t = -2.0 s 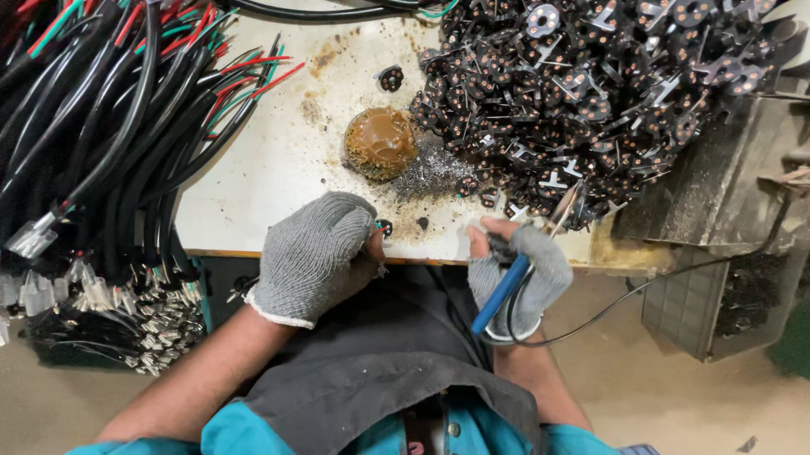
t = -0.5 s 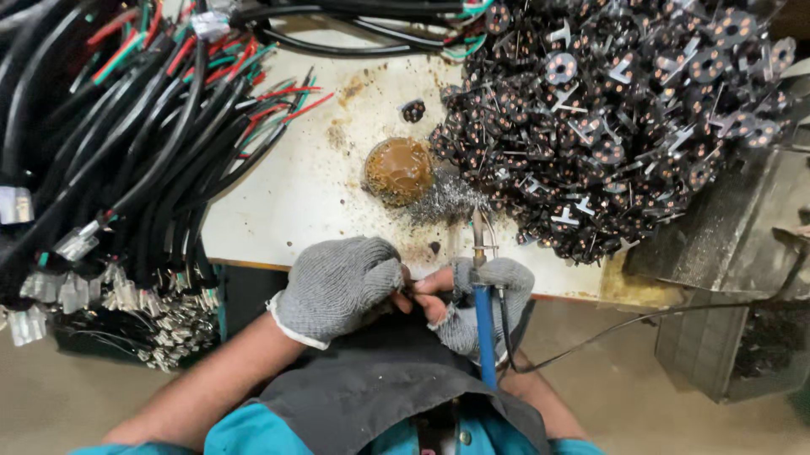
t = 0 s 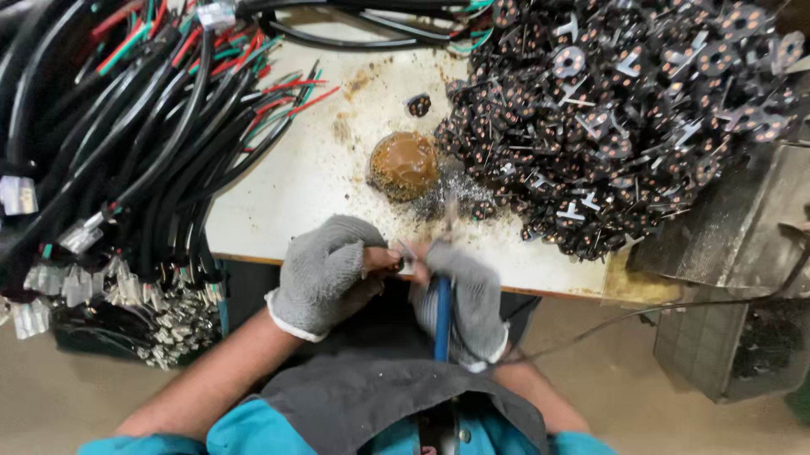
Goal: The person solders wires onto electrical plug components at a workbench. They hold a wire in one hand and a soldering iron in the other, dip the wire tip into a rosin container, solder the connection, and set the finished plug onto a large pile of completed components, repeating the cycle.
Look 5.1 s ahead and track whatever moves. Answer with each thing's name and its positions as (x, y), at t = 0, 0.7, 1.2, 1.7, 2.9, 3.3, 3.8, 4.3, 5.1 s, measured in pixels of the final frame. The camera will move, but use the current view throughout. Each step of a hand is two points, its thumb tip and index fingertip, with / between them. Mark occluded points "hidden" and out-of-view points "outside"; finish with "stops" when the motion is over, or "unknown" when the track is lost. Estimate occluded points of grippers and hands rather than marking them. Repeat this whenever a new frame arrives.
blue-handled soldering iron: (444, 288) (461, 268) (456, 270) (499, 296) (487, 307) (486, 275) (490, 277) (490, 281) (451, 273)
black cable with red and green wires: hidden hidden (194, 136) (392, 289) (377, 278) (385, 266) (390, 265) (388, 265) (335, 182)
small black plug disc: (402, 264) (412, 240) stops
left hand: (382, 276)/(386, 257) (266, 210)/(245, 227) (172, 182)/(149, 182) (342, 314)/(350, 309) (403, 294)/(401, 275) (404, 275)/(401, 267) (401, 278)/(400, 267) (407, 279)/(398, 267) (368, 181)/(351, 179)
right hand: (421, 261)/(414, 242) (413, 247)/(437, 245) (412, 241)/(433, 244) (434, 275)/(456, 262) (417, 293)/(429, 288) (419, 278)/(428, 259) (424, 271)/(431, 262) (423, 274)/(431, 266) (400, 260)/(427, 244)

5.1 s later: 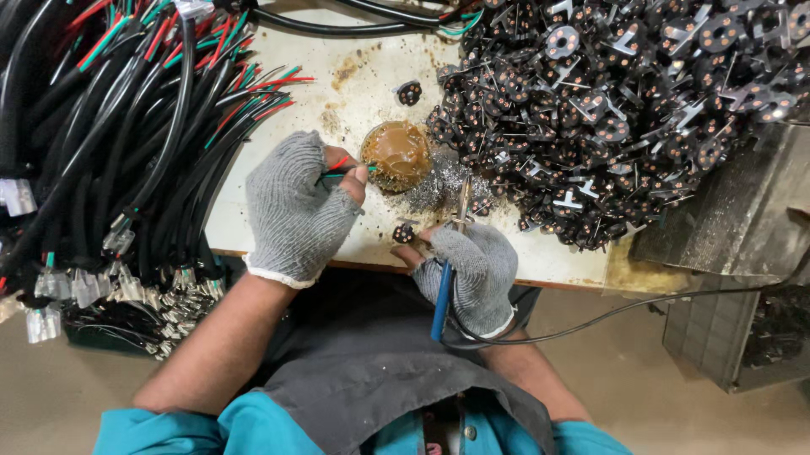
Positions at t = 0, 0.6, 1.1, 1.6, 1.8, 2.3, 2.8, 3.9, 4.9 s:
blue-handled soldering iron: (449, 265) (493, 284) (449, 308) (443, 307) (443, 308) (449, 308) (444, 311) (462, 303) (463, 256)
black cable with red and green wires: (329, 174) (381, 237) (385, 242) stops
left hand: (362, 173)/(345, 171) (385, 241)/(378, 235) (380, 262)/(371, 241) (382, 264)/(375, 241) (383, 260)/(376, 242) (384, 259)/(377, 240) (385, 252)/(376, 240) (389, 245)/(377, 233) (390, 255)/(385, 235)
right hand: (398, 252)/(424, 236) (470, 301)/(474, 244) (428, 295)/(431, 287) (427, 302)/(423, 283) (429, 302)/(423, 283) (432, 302)/(430, 279) (429, 303)/(428, 288) (429, 285)/(444, 262) (396, 244)/(425, 248)

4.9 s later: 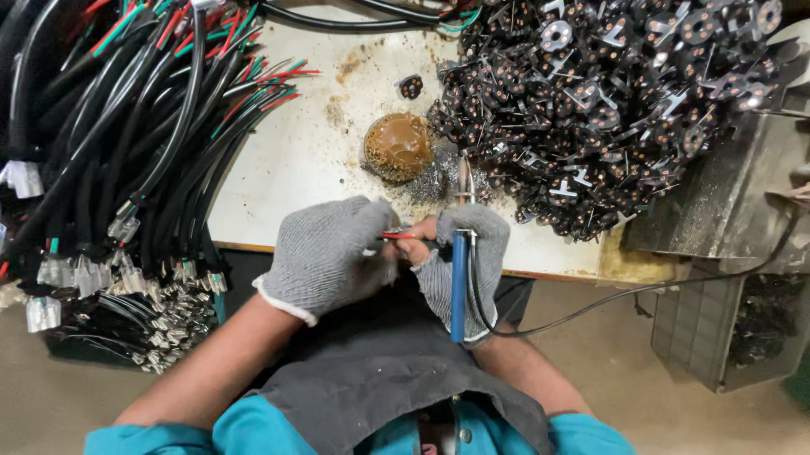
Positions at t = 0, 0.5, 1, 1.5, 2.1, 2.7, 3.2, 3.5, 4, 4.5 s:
blue-handled soldering iron: (461, 250) (471, 261) (497, 270) (470, 263) (468, 260) (451, 262) (439, 258) (439, 260) (457, 286) (442, 308)
black cable with red and green wires: (386, 236) (390, 242) (344, 199) (338, 167) (316, 169) (388, 286) (381, 234) (383, 234) (388, 233) (391, 238)
small black plug disc: (405, 215) (406, 210) (347, 150) (349, 126) (335, 129) (371, 193) (394, 232) stops
left hand: (390, 250)/(384, 231) (385, 265)/(383, 248) (364, 211)/(342, 218) (366, 178)/(348, 176) (357, 186)/(330, 191) (384, 320)/(374, 305) (385, 242)/(371, 236) (389, 237)/(376, 233) (385, 236)/(380, 228) (385, 264)/(391, 231)
right hand: (395, 240)/(424, 243) (421, 252)/(458, 233) (442, 248)/(489, 246) (421, 234)/(434, 238) (418, 232)/(431, 225) (407, 249)/(409, 229) (389, 246)/(403, 220) (391, 246)/(405, 218) (409, 293)/(436, 243) (422, 295)/(420, 276)

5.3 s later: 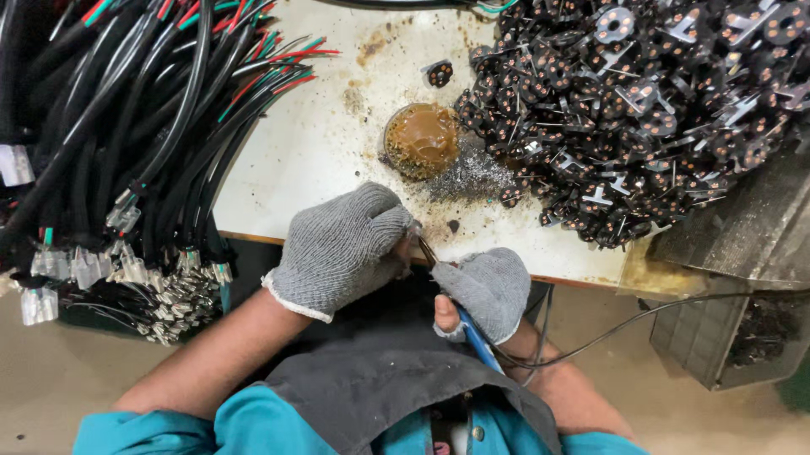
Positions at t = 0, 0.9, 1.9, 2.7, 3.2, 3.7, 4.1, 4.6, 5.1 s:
blue-handled soldering iron: (458, 307) (456, 308) (464, 245) (483, 262) (464, 260) (467, 256) (476, 267) (482, 279) (488, 317)
black cable with red and green wires: (408, 235) (405, 233) (404, 231) (356, 261) (400, 9) stops
black cable with red and green wires: hidden hidden hidden hidden hidden (210, 148) (222, 260) (398, 267) (388, 252)
small black plug disc: hidden hidden hidden (443, 224) (433, 230) (422, 226) stops
left hand: (403, 252)/(403, 228) (395, 252)/(396, 227) (400, 232)/(397, 221) (338, 286)/(340, 264) (434, 293)/(410, 297) (219, 201)/(176, 184) (252, 253)/(252, 233) (396, 296)/(384, 275) (395, 267)/(408, 239)
right hand: (439, 299)/(436, 276) (431, 293)/(434, 276) (441, 221)/(448, 218) (486, 229)/(478, 200) (441, 237)/(450, 237) (419, 239)/(443, 233) (412, 249)/(446, 226) (418, 272)/(447, 249) (431, 283)/(433, 269)

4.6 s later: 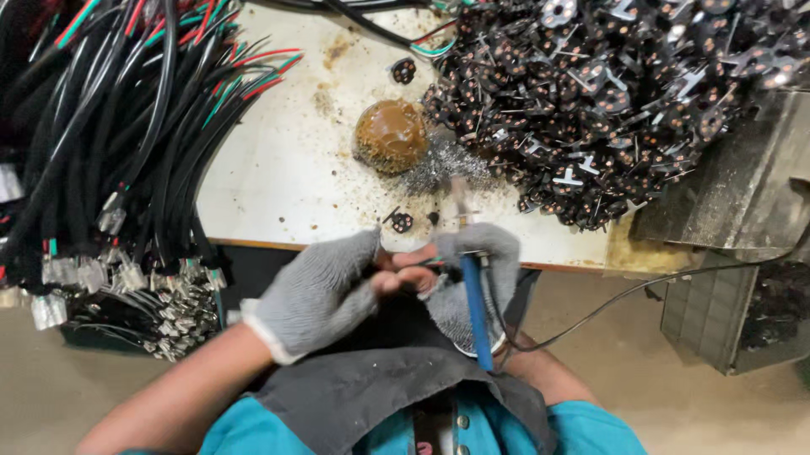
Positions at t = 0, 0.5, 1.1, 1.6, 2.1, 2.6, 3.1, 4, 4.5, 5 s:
blue-handled soldering iron: (470, 272) (476, 307) (496, 270) (490, 269) (493, 277) (485, 284) (479, 275) (485, 264) (478, 256) (465, 261)
black cable with red and green wires: (386, 265) (374, 250) (368, 243) (396, 252) (373, 253) (379, 249) (378, 251) (372, 260) (368, 253) (363, 250)
left hand: (386, 293)/(373, 273) (382, 264)/(393, 237) (392, 250)/(393, 234) (383, 270)/(400, 250) (390, 264)/(397, 232) (375, 261)/(383, 250) (379, 269)/(383, 248) (394, 275)/(392, 262) (396, 265)/(384, 254) (388, 259)/(371, 245)
right hand: (407, 268)/(434, 244) (418, 278)/(419, 264) (420, 265)/(434, 254) (412, 263)/(427, 259) (415, 272)/(429, 264) (420, 260)/(427, 253) (417, 272)/(426, 257) (415, 265)/(422, 254) (412, 266)/(419, 253) (398, 256)/(405, 252)

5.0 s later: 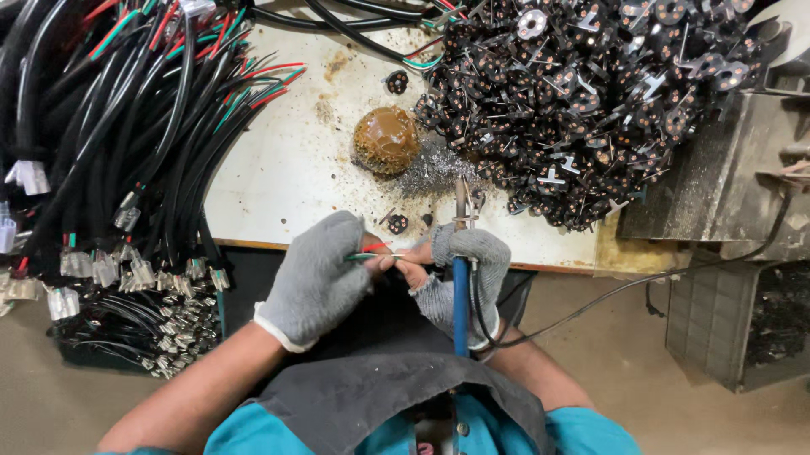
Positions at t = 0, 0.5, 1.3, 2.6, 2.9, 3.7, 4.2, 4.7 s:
blue-handled soldering iron: (461, 265) (459, 259) (436, 257) (452, 301) (449, 307) (459, 306) (445, 310) (461, 293)
black cable with red and green wires: (362, 255) (317, 170) (319, 180) (382, 237) stops
left hand: (386, 263)/(369, 251) (356, 177)/(337, 173) (354, 181)/(336, 177) (383, 246)/(376, 231) (383, 253)/(372, 241) (388, 242)/(377, 240) stops
right hand: (396, 262)/(402, 257) (416, 232)/(430, 226) (395, 237)/(408, 219) (421, 283)/(424, 262) (425, 290)/(417, 270) (434, 292)/(432, 270) (424, 296)/(416, 279) (433, 271)/(439, 252)

